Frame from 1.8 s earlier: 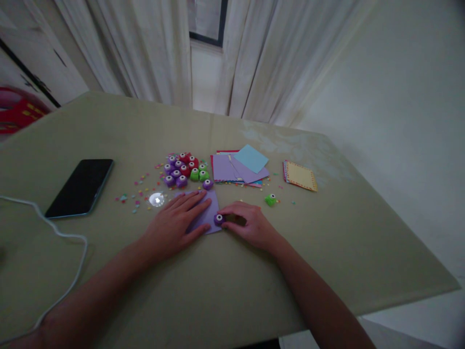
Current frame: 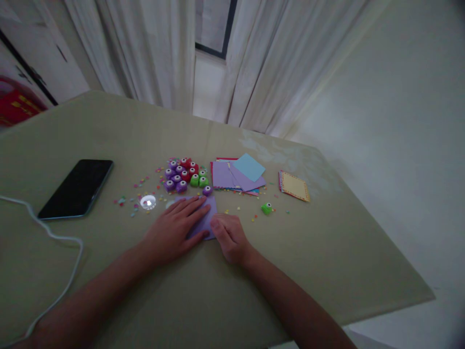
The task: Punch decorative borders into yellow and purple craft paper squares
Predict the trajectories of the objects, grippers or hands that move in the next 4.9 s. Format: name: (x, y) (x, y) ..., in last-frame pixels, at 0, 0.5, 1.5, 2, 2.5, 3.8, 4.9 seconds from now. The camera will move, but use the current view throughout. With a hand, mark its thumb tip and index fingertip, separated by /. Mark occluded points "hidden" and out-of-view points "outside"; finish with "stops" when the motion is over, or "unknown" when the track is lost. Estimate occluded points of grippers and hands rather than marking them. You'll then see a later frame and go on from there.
purple craft punch: hidden hidden (225, 220) (230, 217) (219, 225) (223, 219) (216, 224)
right hand: (212, 220)/(220, 237) (209, 223)/(217, 238) (220, 222)/(218, 221) (226, 218)/(226, 214) (220, 229)/(216, 222) (223, 223)/(221, 218) (217, 226)/(213, 221)

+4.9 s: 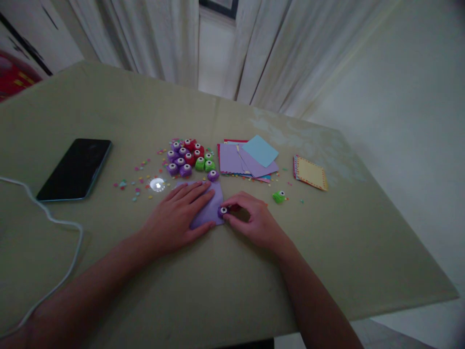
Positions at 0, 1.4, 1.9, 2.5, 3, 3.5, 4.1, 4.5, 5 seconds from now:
purple craft punch: (223, 212) (223, 213) (220, 214) hidden hidden (224, 213) (262, 195) (266, 195) (266, 195)
purple craft punch: (213, 175) (213, 175) (213, 175) (213, 175) (213, 175) (213, 175) (213, 175) (213, 177) (237, 194)
right hand: (224, 215)/(220, 209) (233, 197)/(238, 217) (217, 201)/(227, 222) (207, 208)/(218, 226) (204, 206)/(216, 224) (222, 211)/(223, 210) (262, 188)/(257, 185) (219, 188)/(206, 175) (238, 197)/(231, 188)

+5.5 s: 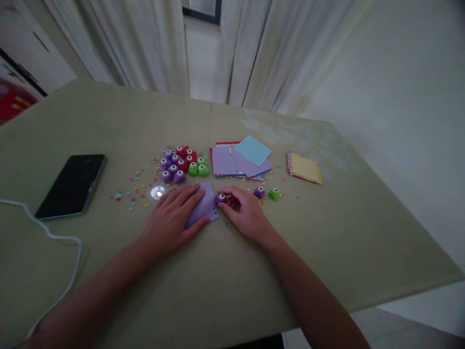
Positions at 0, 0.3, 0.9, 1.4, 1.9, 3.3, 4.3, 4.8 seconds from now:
purple craft punch: (220, 200) (223, 197) (218, 205) stops
left hand: (207, 216)/(205, 190) (207, 217)/(205, 190) (206, 216)/(204, 191) (207, 220)/(209, 192) (207, 221)/(209, 193) (208, 221)/(209, 194) (205, 211)/(210, 199) (203, 216)/(216, 204)
right hand: (219, 204)/(217, 194) (221, 202)/(219, 192) (218, 209)/(213, 200) (218, 208)/(212, 200) (219, 210)/(212, 201) (207, 195)/(215, 212) (220, 196)/(224, 213) (223, 191)/(222, 196)

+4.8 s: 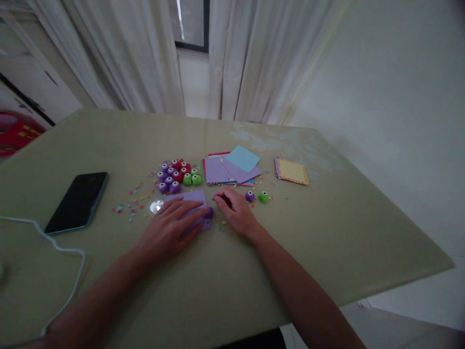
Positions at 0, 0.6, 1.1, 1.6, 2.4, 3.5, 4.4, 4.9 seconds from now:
purple paper square: (188, 211) (187, 213) (183, 214) (186, 214) (184, 225) (184, 225) (189, 223) (189, 221)
purple craft punch: (209, 212) (208, 213) (205, 212) (219, 204) (240, 191) stops
purple craft punch: (163, 187) (163, 187) (163, 187) (163, 187) (160, 193) (179, 196) (211, 204) (213, 209)
left hand: (198, 222)/(209, 210) (186, 219)/(207, 213) (193, 218)/(205, 206) (199, 223)/(202, 205) (164, 195)/(165, 187) (180, 202)/(181, 190) (200, 235)/(203, 206) (199, 226)/(202, 204)
right hand: (215, 198)/(214, 202) (212, 211)/(204, 216) (206, 214)/(201, 208) (229, 199)/(221, 194) (205, 221)/(205, 215) (206, 218)/(222, 221) (208, 212)/(210, 202) (212, 214)/(212, 205)

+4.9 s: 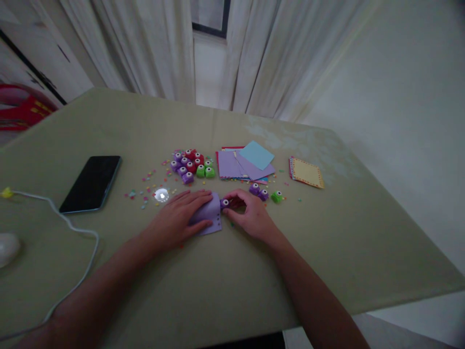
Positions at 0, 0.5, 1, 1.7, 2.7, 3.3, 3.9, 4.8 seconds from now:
left hand: (210, 220)/(214, 198) (210, 220)/(214, 198) (209, 220)/(214, 198) (210, 221)/(213, 195) (211, 222)/(214, 195) (212, 220)/(224, 207) (206, 216)/(223, 211) (204, 214)/(219, 215)
right hand: (224, 209)/(224, 201) (224, 210)/(226, 202) (224, 210)/(227, 203) (222, 213)/(221, 205) (222, 214)/(218, 205) (226, 203)/(221, 197) (221, 201)/(229, 220) (215, 187)/(223, 212)

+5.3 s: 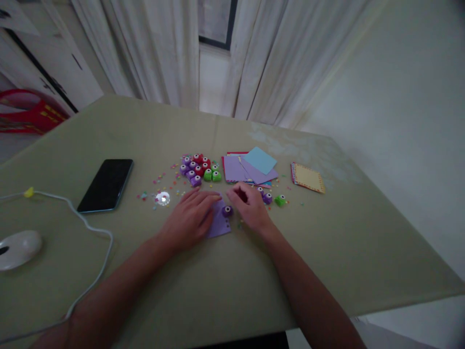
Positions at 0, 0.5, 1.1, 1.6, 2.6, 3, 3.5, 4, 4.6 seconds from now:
purple paper square: (210, 215) (208, 228) (205, 229) (205, 229) (209, 219) stops
purple craft punch: (227, 211) (244, 192) (259, 197) stops
purple craft punch: (195, 181) (195, 181) (197, 193) (233, 190) (235, 213) (231, 210) (233, 207) (229, 210) (226, 211)
left hand: (211, 211)/(222, 199) (216, 216)/(220, 201) (200, 195)/(201, 178) (217, 210)/(217, 200) (220, 223)/(222, 204) stops
right hand: (227, 193)/(232, 200) (240, 193)/(236, 192) (221, 201)/(218, 198) (228, 192)/(231, 183) (233, 216)/(231, 209) (229, 213)/(230, 206) (231, 210)/(232, 204) (227, 213)/(225, 206) (228, 213)/(224, 205)

